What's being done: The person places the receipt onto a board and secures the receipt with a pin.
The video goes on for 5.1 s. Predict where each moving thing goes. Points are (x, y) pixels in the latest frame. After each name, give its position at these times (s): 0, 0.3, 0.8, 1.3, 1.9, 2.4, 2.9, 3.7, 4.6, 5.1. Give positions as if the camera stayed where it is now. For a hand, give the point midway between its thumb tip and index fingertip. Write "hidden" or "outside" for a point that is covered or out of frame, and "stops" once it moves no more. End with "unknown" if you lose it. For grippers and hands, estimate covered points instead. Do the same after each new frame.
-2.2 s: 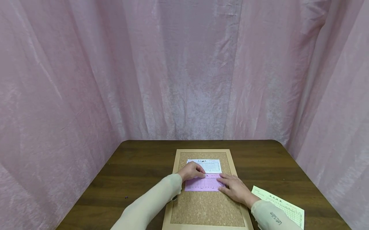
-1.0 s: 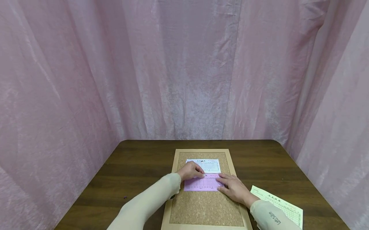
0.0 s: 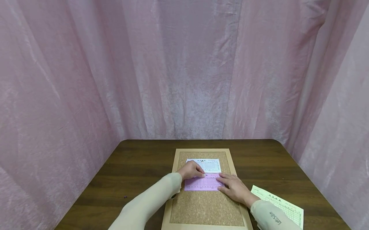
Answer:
left hand: (202, 176) (202, 176) (202, 175) (201, 175) (201, 175) (201, 175) (201, 176) (201, 175) (201, 175) (194, 174)

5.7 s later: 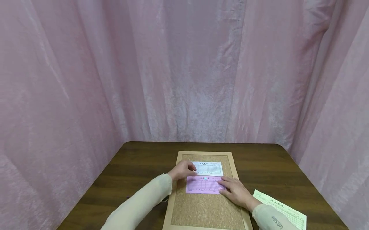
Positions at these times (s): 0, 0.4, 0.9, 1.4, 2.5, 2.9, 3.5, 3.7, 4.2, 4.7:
left hand: (194, 173) (193, 169) (188, 163) (179, 158) (156, 160) (146, 162) (141, 169) (143, 171) (153, 174) (164, 183)

